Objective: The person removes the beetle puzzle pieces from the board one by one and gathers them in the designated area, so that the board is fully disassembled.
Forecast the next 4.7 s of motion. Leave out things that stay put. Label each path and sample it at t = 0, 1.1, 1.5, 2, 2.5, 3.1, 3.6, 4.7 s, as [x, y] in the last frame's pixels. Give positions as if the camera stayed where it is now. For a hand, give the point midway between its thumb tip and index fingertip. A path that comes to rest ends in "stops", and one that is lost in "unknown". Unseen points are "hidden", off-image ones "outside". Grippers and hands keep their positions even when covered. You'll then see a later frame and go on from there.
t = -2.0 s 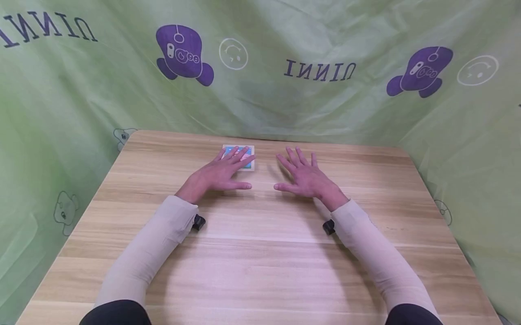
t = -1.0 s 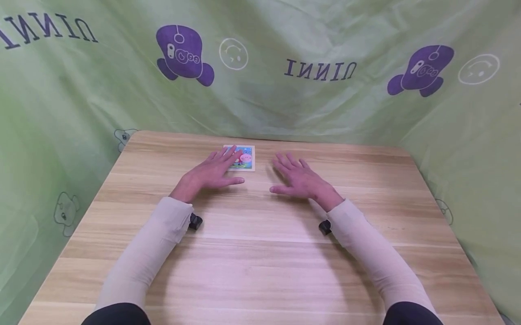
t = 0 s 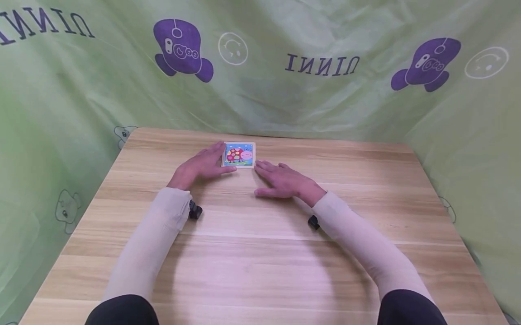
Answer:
wooden beetle puzzle board: [239, 154] [241, 159] [249, 166] [258, 179] [259, 182] stops
blue corner puzzle piece: [249, 148] [251, 152] [259, 159] [268, 171] stops
blue edge puzzle piece: [240, 148] [242, 152] [249, 159] [258, 170] [260, 173] stops
blue corner puzzle piece with red and yellow tab: [230, 148] [232, 152] [240, 159] [248, 170] stops
left hand: [230, 155] [230, 159] [236, 169] [243, 181] [244, 185] [257, 190] [262, 195] [261, 193]
right hand: [255, 178] [257, 184] [266, 193] unknown

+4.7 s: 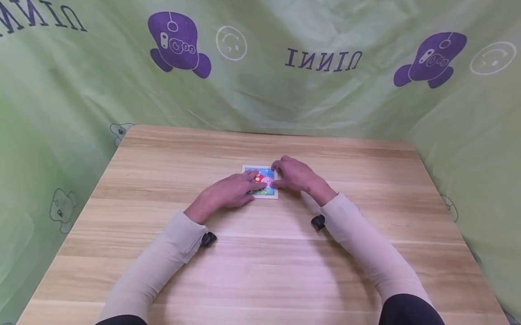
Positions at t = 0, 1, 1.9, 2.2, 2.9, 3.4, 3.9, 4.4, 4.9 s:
blue corner puzzle piece: [269, 172] [269, 172] [271, 173] [271, 173] [270, 172] [270, 173] [278, 170] [308, 169] [341, 168]
right hand: [272, 178] [273, 178] [271, 175] [271, 175] [271, 174] [271, 169] [281, 165] [312, 163] [345, 164]

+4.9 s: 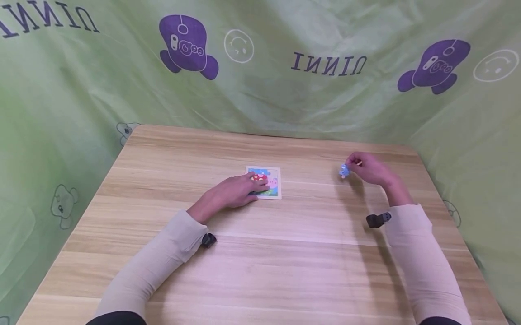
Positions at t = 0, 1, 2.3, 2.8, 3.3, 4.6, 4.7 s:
blue corner puzzle piece: [344, 171] [364, 171] stops
right hand: [349, 167] [370, 168] [369, 164] [345, 162] [310, 165] [273, 174] [272, 174]

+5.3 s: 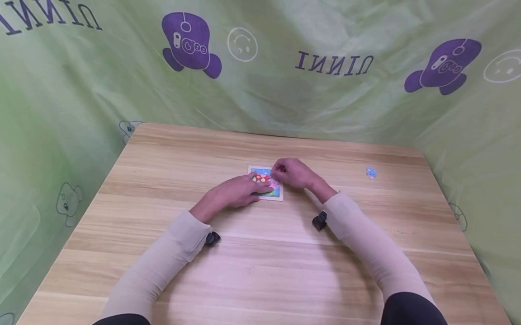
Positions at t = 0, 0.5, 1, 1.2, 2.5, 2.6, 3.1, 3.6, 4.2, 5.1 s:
blue edge puzzle piece: [266, 172] [266, 172] [266, 172] [265, 172] [267, 169] [270, 168] [287, 166] [315, 164] [340, 164] [347, 167]
right hand: [273, 175] [272, 175] [271, 173] [270, 173] [274, 166] [276, 165] [294, 162] [322, 161] [348, 162] [355, 166]

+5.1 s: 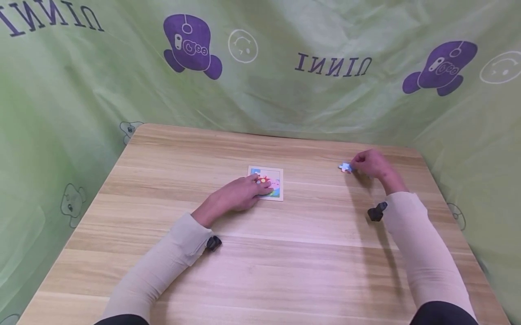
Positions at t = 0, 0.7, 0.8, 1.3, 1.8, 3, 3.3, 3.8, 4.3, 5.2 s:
right hand: [354, 166] [350, 165] [347, 164] [319, 165] [292, 167] [262, 177] [262, 178] [263, 177] [261, 178] [259, 169]

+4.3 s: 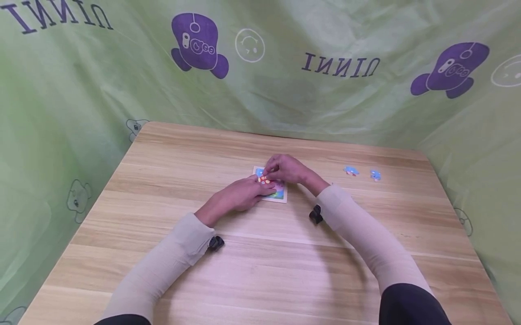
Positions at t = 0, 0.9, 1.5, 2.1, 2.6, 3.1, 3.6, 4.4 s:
blue corner puzzle piece with red and yellow tab: [260, 172] [260, 172] [271, 167] [302, 164] [325, 164] stops
right hand: [265, 178] [264, 168] [275, 162] [307, 158] [330, 158] [332, 161] [332, 161] [327, 160]

